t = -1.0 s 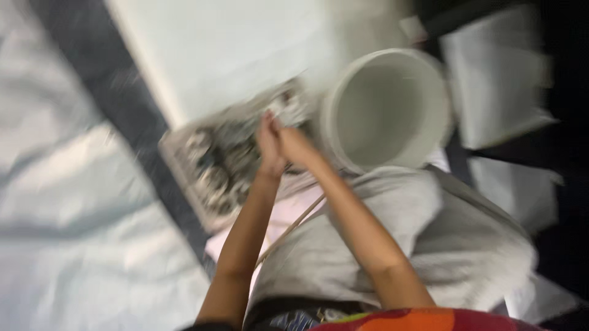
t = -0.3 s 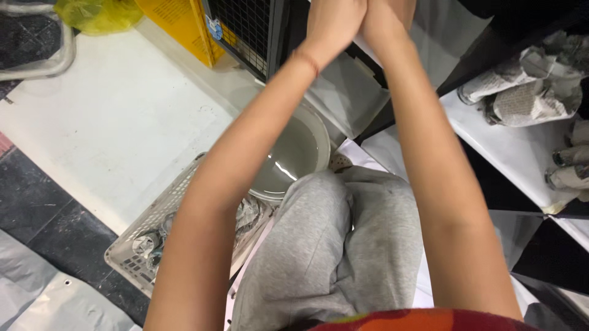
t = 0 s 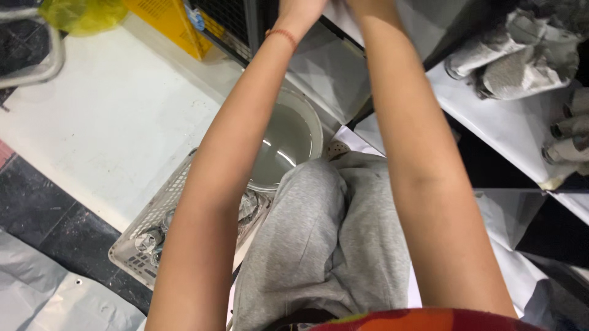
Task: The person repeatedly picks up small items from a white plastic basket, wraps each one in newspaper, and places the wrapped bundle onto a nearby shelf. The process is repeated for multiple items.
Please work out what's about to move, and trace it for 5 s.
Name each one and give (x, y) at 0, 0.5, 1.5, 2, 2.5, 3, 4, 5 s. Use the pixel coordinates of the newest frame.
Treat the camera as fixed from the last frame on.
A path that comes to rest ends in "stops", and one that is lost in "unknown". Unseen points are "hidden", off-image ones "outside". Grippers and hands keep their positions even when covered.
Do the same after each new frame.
large newspaper-wrapped bundle: (526, 72) (526, 72) (526, 72) (526, 72) (526, 72) (526, 72) (500, 71) (83, 306)

